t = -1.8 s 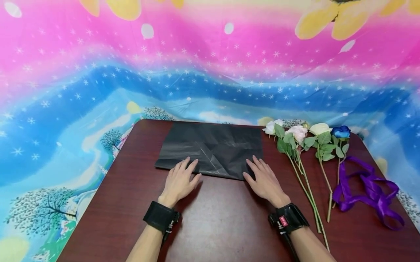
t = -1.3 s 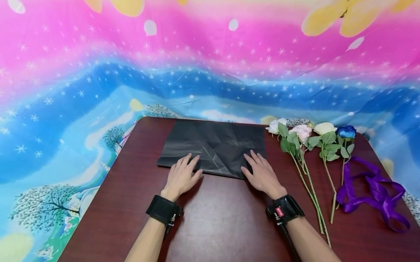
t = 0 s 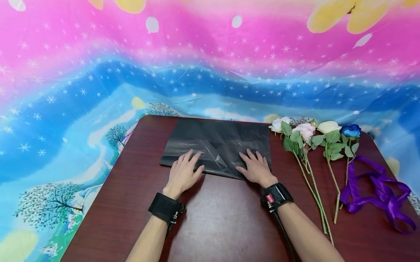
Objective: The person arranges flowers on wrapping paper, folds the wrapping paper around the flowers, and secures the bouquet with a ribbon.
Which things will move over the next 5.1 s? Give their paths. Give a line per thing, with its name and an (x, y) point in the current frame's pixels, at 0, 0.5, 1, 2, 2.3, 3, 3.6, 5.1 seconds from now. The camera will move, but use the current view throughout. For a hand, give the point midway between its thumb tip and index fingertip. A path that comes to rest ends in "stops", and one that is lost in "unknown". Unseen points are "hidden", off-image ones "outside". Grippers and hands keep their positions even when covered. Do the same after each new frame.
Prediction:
black wrapping paper sheet: (217, 147) (221, 156) (224, 161) (226, 165) (226, 164) (226, 166) (226, 168) (222, 177)
left hand: (202, 160) (204, 165) (205, 169) (206, 171) unknown

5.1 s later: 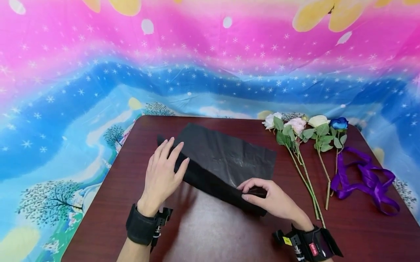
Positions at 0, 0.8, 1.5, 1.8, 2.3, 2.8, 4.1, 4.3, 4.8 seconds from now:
black wrapping paper sheet: (218, 167) (212, 179) (211, 180) (211, 182) (211, 185) stops
left hand: (185, 152) (183, 166) (186, 173) (186, 175) (188, 177) (187, 179) (175, 185) stops
right hand: (245, 196) (230, 229) (227, 234) (227, 235) (228, 239) (227, 221) (238, 182) (239, 179) (239, 175)

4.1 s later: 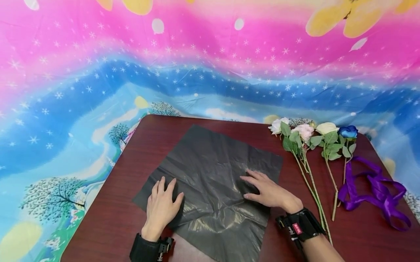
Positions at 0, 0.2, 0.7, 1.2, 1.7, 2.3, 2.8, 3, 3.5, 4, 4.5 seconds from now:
black wrapping paper sheet: (214, 189) (214, 189) (214, 189) (213, 188) (215, 186) (218, 184) (226, 181) (229, 181) (234, 181) (237, 182) (237, 182)
right hand: (243, 187) (244, 184) (244, 179) (244, 180) (245, 180) (249, 181) (256, 183) (259, 184) (263, 185) (267, 186) (267, 186)

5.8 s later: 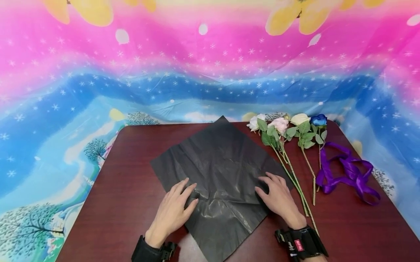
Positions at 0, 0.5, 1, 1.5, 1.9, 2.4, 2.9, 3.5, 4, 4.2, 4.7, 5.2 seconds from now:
white rose with leafy stem: (274, 149) (274, 149) (274, 149) (274, 149) (274, 149) (274, 149) (274, 148) (273, 149) (273, 149) (274, 146) (270, 139) (252, 133)
left hand: (197, 193) (204, 193) (209, 193) (216, 193) (216, 193) (215, 193) (214, 194) (213, 194) (212, 195) (212, 195) (207, 193) (204, 195)
right hand: (259, 184) (276, 182) (288, 181) (296, 183) (296, 184) (295, 185) (296, 187) (296, 186) (290, 184) (288, 183) (276, 174) (254, 173)

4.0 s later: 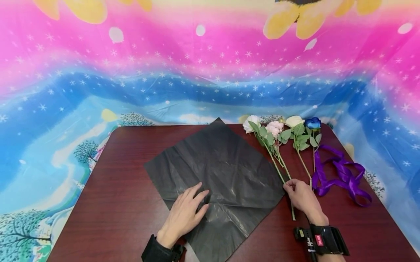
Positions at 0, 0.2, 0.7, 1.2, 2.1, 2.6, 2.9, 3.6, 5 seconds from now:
white rose with leafy stem: (269, 151) (270, 148) (266, 141) (249, 135) (222, 135) (221, 136) (221, 138) (221, 142) (222, 151)
left hand: (209, 199) (208, 199) (203, 197) (201, 198) (194, 199) (191, 200) unknown
right hand: (286, 186) (284, 185) (273, 177) (251, 175) (224, 172) (222, 171) (221, 171) (222, 172) (223, 179)

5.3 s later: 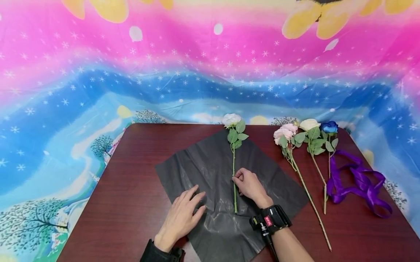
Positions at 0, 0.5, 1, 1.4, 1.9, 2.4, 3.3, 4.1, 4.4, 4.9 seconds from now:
left hand: (205, 201) (203, 197) (205, 193) (210, 189) (214, 188) (221, 188) (238, 190) (242, 192) stops
right hand: (235, 180) (236, 178) (240, 174) (255, 170) (274, 171) (287, 173) (304, 178) (308, 190) stops

